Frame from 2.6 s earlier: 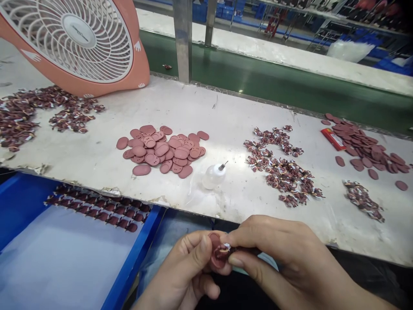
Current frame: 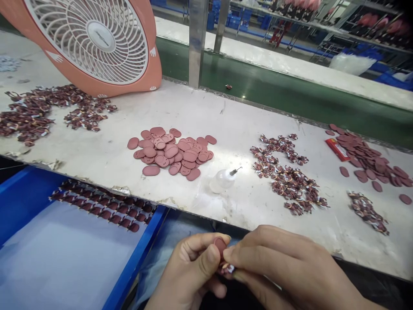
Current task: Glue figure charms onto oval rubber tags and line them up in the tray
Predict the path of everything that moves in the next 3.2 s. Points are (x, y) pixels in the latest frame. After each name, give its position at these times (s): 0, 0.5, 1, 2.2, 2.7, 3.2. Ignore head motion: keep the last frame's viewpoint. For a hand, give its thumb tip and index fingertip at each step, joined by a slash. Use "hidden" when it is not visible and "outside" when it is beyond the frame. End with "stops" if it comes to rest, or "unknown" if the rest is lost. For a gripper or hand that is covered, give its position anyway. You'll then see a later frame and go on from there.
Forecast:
maroon oval rubber tag: (219, 249) (218, 248) (213, 249) (119, 227) (141, 235) (135, 220)
small maroon figure charm: (226, 269) (225, 265) (220, 252) (108, 231) (132, 239) (129, 217)
left hand: (226, 243)/(230, 244) (222, 240)/(231, 242) (209, 230)/(222, 248) (119, 231)/(119, 232) (135, 235)/(139, 233) (132, 223)/(130, 217)
right hand: (242, 267)/(226, 266) (239, 270)/(224, 268) (231, 261)/(218, 242) unknown

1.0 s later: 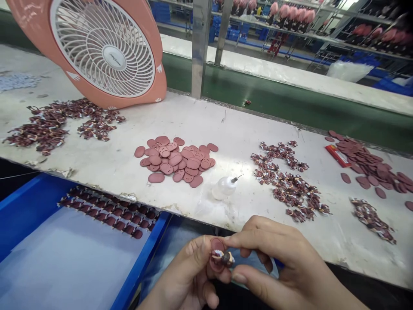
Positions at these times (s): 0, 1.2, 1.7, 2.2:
maroon oval rubber tag: (217, 254) (125, 233) (145, 241) (141, 226)
small maroon figure charm: (223, 257) (114, 237) (136, 245) (135, 223)
left hand: (213, 235)/(225, 253) (125, 236)/(124, 238) (138, 242)/(142, 239) (138, 229)/(136, 223)

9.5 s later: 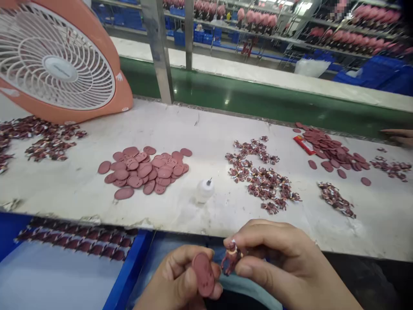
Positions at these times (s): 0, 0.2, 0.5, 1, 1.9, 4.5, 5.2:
maroon oval rubber tag: hidden (202, 293) (198, 299) (195, 294) (198, 280) (181, 286) (180, 290)
small maroon figure charm: (231, 257) (221, 289) (212, 293) (205, 292) (205, 277) (188, 306) (188, 309)
right hand: (230, 270)/(225, 256) (222, 307)/(221, 297) (213, 306)/(211, 301) (211, 298)/(205, 303) (209, 287)/(207, 295) (202, 302)/(186, 304) (202, 307)/outside

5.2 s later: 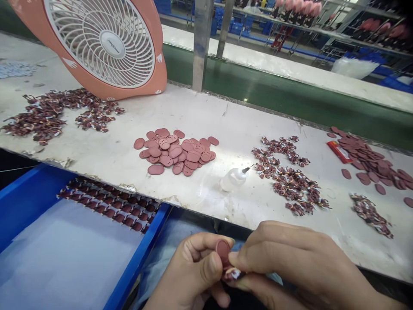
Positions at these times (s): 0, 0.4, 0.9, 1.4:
maroon oval rubber tag: (223, 255) (223, 251) (212, 251) (201, 246)
small maroon figure charm: (232, 273) (233, 268) (219, 254) (206, 255)
left hand: (224, 252)/(232, 248) (225, 248)/(232, 242) (211, 237)/(223, 248) (191, 233)/(217, 247)
right hand: (240, 275)/(231, 274) (243, 268)/(232, 266) (230, 270)/(220, 247) (212, 260)/(203, 254)

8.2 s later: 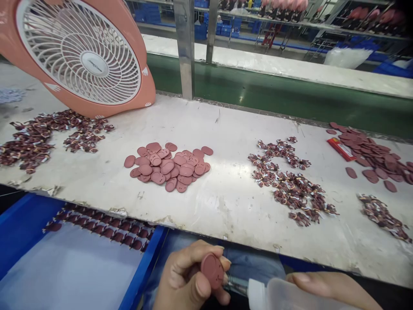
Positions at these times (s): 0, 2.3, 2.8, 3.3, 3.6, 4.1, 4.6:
maroon oval rubber tag: hidden hidden hidden (243, 306) outside (232, 309) (229, 296)
small maroon figure charm: hidden (299, 208) (325, 226) (284, 278) outside outside (240, 301)

